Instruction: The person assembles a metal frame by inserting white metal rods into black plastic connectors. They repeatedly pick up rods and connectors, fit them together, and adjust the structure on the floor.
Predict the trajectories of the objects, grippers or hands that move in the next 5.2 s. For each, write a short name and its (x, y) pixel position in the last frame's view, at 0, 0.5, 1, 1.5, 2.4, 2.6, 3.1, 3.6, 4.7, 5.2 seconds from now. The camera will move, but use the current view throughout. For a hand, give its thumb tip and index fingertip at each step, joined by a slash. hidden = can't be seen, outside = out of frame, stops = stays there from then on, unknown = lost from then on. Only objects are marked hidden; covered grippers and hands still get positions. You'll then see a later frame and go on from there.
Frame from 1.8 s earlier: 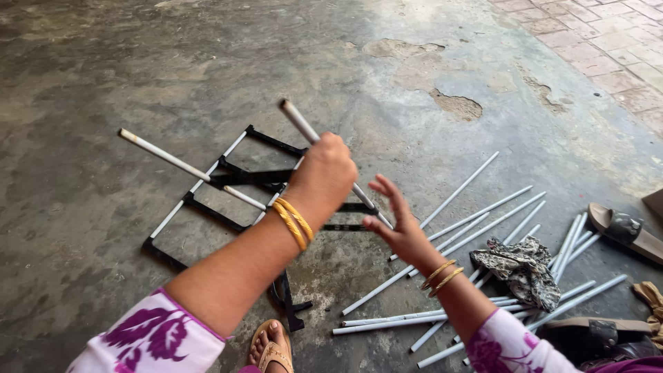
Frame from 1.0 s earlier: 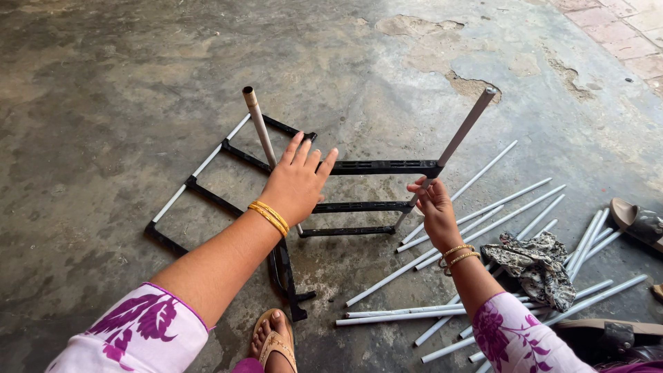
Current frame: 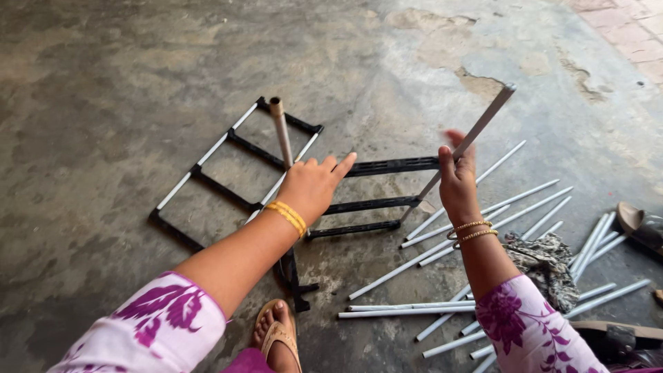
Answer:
ladder-like rack frame with open-ended white rods: (365, 190) (385, 185) (379, 180) (369, 196) (376, 199) (378, 197) (376, 198) (387, 195) (384, 194) (391, 187)
black slotted plastic connector bar: (292, 271) (275, 261) (274, 251) (350, 278) outside outside outside (543, 20) (533, 33) (544, 17)
left hand: (323, 183)/(352, 157) (338, 179)/(364, 147) (331, 180)/(361, 144) (323, 187)/(353, 157) (313, 202)/(351, 165) (313, 201)/(353, 164) (319, 199)/(354, 164) (390, 198)/(391, 162) (386, 180)/(415, 163) (392, 177)/(413, 161)
right hand: (444, 153)/(448, 142) (296, 289)/(293, 274) (280, 286)/(276, 270) (407, 276)/(406, 252) (540, 18)/outside (540, 21)/outside (504, 38)/(477, 8) (466, 82)/(470, 62) (506, 84)/(481, 70) (484, 84)/(473, 72)

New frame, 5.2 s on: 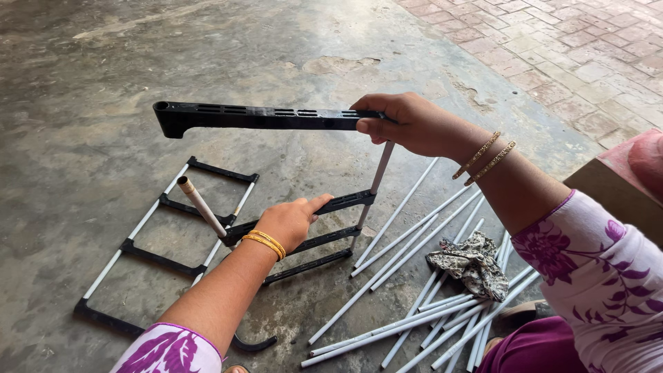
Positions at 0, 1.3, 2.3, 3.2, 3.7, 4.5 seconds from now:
ladder-like rack frame with open-ended white rods: (313, 226) (312, 229) (306, 228) stops
black slotted plastic connector bar: (278, 118) (277, 141) (281, 131) (304, 125) (297, 125) (291, 129)
left hand: (312, 216)/(329, 197) (326, 229)/(335, 192) (147, 139)/(194, 178) (162, 130)/(208, 140) (163, 123)/(207, 152) (172, 124)/(206, 154)
right hand: (358, 129)/(352, 117) (354, 136)/(348, 123) (355, 131)/(349, 120) (373, 123)/(368, 115) (365, 126)/(361, 114) (355, 130)/(352, 119)

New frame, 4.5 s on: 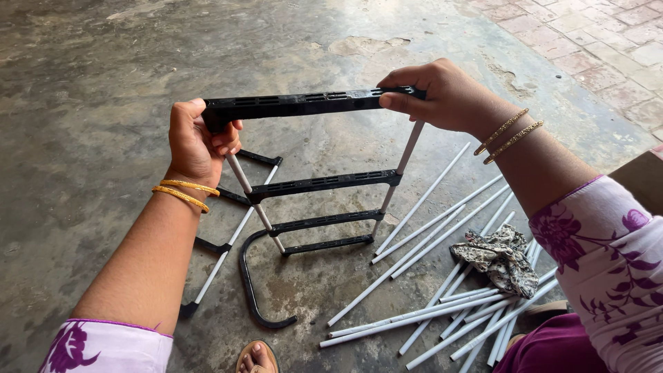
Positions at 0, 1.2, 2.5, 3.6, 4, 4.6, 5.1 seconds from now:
black slotted plastic connector bar: (316, 103) (319, 98) (317, 96) (319, 101) (320, 103) (329, 99) (328, 101)
left hand: (200, 97)/(232, 128) (204, 91)/(212, 137) (181, 90)/(214, 139) (195, 97)/(209, 154) (160, 114)/(216, 152) (159, 115)/(215, 154) (167, 117)/(221, 151)
right hand: (382, 104)/(378, 93) (386, 98)/(384, 87) (381, 96)/(381, 86) (383, 101)/(382, 91) (386, 99)/(386, 91) stops

